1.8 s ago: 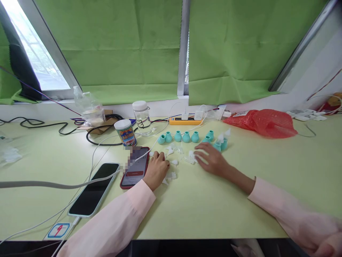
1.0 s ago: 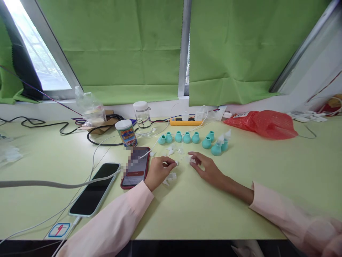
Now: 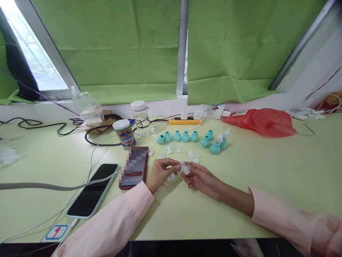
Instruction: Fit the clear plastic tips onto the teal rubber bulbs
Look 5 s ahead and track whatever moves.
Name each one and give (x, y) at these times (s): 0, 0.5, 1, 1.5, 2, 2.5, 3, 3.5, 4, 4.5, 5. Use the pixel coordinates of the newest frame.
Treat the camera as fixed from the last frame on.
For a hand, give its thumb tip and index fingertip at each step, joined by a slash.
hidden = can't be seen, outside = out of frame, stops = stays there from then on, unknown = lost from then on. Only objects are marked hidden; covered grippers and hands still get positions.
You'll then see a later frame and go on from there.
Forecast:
teal rubber bulb: (185, 136) (185, 136) (185, 136) (185, 136) (185, 136) (185, 136) (184, 137) (186, 154) (197, 171) (197, 173) (196, 174)
clear plastic connector: (185, 169) (185, 170) (185, 172) (185, 173) (186, 172) (180, 164) (177, 163) (167, 157) (182, 168) (183, 172) (184, 172)
left hand: (182, 167)/(182, 166) (182, 168)/(183, 167) (184, 167)/(183, 165) (185, 166)/(182, 178) (186, 167)/(186, 177) (182, 162)/(185, 164) (182, 166)/(179, 160) (173, 157)/(171, 157) (182, 168)/(182, 164) (187, 175)/(186, 170) (187, 176)/(189, 169)
right hand: (188, 165)/(184, 165) (187, 166)/(183, 165) (187, 168)/(185, 168) (187, 168)/(185, 166) (188, 167)/(183, 165) (192, 149)/(191, 149) (186, 136)/(188, 134) (187, 156)/(191, 153) (191, 174)/(191, 167) (193, 176)/(190, 170) (188, 184)/(187, 173)

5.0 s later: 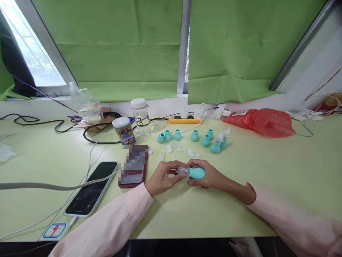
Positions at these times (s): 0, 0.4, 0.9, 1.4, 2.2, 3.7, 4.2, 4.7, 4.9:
teal rubber bulb: (197, 173) (201, 169) (199, 172) (201, 168) (202, 170) (219, 151) (217, 153) (218, 157) (218, 157)
clear plastic connector: (184, 171) (191, 162) (188, 168) (186, 166) (187, 169) (214, 147) (221, 144) (221, 147) (221, 148)
translucent pointed tip: hidden (174, 161) (173, 162) (178, 164) (180, 168) (210, 142) (226, 141) stops
left hand: (187, 175)/(189, 168) (170, 163)/(173, 159) (173, 163)/(174, 160) (179, 166)/(179, 161) (183, 172)/(185, 167) (174, 175)/(174, 167) (173, 173)/(174, 166) (171, 173)/(175, 166) (174, 175)/(177, 169)
right hand: (188, 183)/(187, 172) (193, 167)/(192, 165) (189, 172)/(188, 170) (192, 170)/(189, 163) (192, 174)/(189, 168) (216, 150)/(215, 147) (220, 149)/(220, 145) (216, 145)/(220, 138) (199, 152)/(195, 148)

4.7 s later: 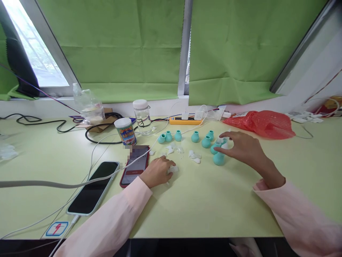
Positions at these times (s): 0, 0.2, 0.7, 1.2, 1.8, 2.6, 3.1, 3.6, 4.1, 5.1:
teal rubber bulb: (196, 136) (196, 136) (196, 136) (196, 136) (196, 136) (196, 136) (196, 136) (196, 136) (194, 137) (185, 141)
clear plastic connector: (174, 169) (177, 171) (180, 175) (180, 174) (179, 174) (183, 174) (181, 169) (174, 162) (174, 157) (173, 159)
left hand: (172, 173)/(176, 167) (175, 175)/(178, 169) (178, 179)/(179, 175) (181, 177)/(178, 176) (181, 177)/(176, 178) (182, 179)/(178, 175) (180, 173)/(178, 170) (177, 164)/(180, 159) (176, 161)/(180, 153) (177, 162)/(180, 157)
right hand: (217, 146)/(221, 139) (200, 153)/(197, 149) (182, 159)/(182, 162) (181, 173)/(178, 173) (184, 176)/(178, 174) (182, 179)/(179, 173) (184, 175)/(181, 159) (188, 156)/(186, 139) (193, 143)/(191, 135) (187, 144)/(186, 137)

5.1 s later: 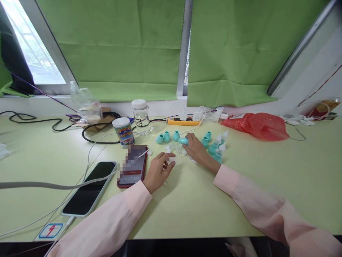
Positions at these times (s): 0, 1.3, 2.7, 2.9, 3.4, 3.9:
teal rubber bulb: (184, 141) (191, 169) (198, 170) (195, 173) stops
clear plastic connector: (171, 159) (179, 168) (190, 162) (187, 168) (184, 167) (184, 168)
translucent pointed tip: hidden hidden (163, 178) (169, 167) (178, 163) (178, 163)
left hand: (175, 162)/(178, 158) (182, 169)/(182, 173) (163, 184)/(168, 181) (172, 170)/(174, 171) (176, 161)/(175, 160) (178, 163)/(179, 160)
right hand: (186, 144)/(185, 138) (188, 172)/(186, 169) (190, 166)/(194, 173) (187, 172)/(189, 177) (186, 173)/(189, 178) (184, 174)/(189, 181)

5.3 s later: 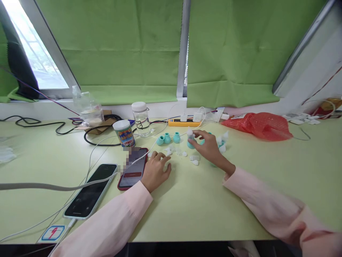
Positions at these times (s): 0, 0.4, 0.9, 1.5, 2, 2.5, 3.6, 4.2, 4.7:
teal rubber bulb: (191, 143) (189, 145) (182, 147) stops
teal rubber bulb: (160, 141) (160, 141) (160, 141) (160, 141) (160, 141) (160, 141) (160, 141) (160, 141) (159, 148)
clear plastic connector: (190, 136) (187, 138) (174, 145) stops
clear plastic connector: hidden hidden hidden (182, 154) (182, 170) (182, 171) (181, 173) (175, 169) (174, 168)
translucent pointed tip: (190, 131) (187, 135) (169, 143) stops
left hand: (171, 164)/(172, 159) (169, 170)/(168, 171) (169, 168)/(169, 169) (169, 165)/(172, 165) (180, 168)/(181, 168) (181, 171)/(182, 171) (181, 170)/(183, 171) (175, 168)/(176, 166) (174, 165)/(175, 166)
right hand: (189, 140)/(190, 134) (192, 141)/(191, 130) (180, 153)/(178, 148) (184, 154)/(179, 154) (183, 169)/(182, 168) (182, 171)/(182, 170) (182, 172)/(182, 170) (180, 154)/(177, 153) (160, 152)/(158, 146)

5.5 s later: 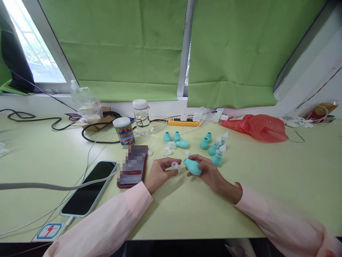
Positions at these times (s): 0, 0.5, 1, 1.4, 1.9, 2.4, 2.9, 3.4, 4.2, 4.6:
teal rubber bulb: (192, 167) (195, 169) (196, 175) (193, 174) (193, 175) (166, 172) (170, 173) (171, 172) (173, 174) (171, 179)
clear plastic connector: (174, 166) (180, 169) (181, 174) (180, 176) (181, 175) (169, 153) (178, 165) (180, 166) (181, 170) (181, 170)
translucent pointed tip: (187, 152) (187, 152) (187, 152) (187, 152) (187, 152) (186, 151) (186, 151) (185, 162) (186, 165) (187, 165)
left hand: (183, 172)/(183, 162) (186, 174)/(183, 168) (186, 181)/(185, 176) (187, 181)/(190, 177) (189, 181)/(192, 174) (168, 153)/(173, 158) (184, 170)/(182, 175) (183, 171)/(184, 169) (186, 174)/(187, 171) (186, 176)/(184, 181)
right hand: (197, 166)/(191, 160) (193, 171)/(190, 166) (186, 179)/(187, 172) (185, 185)/(184, 176) (188, 189)/(183, 176) (186, 153)/(187, 148) (184, 151)/(183, 150) (188, 161)/(187, 158) (189, 165)/(191, 163) (189, 165)/(193, 164)

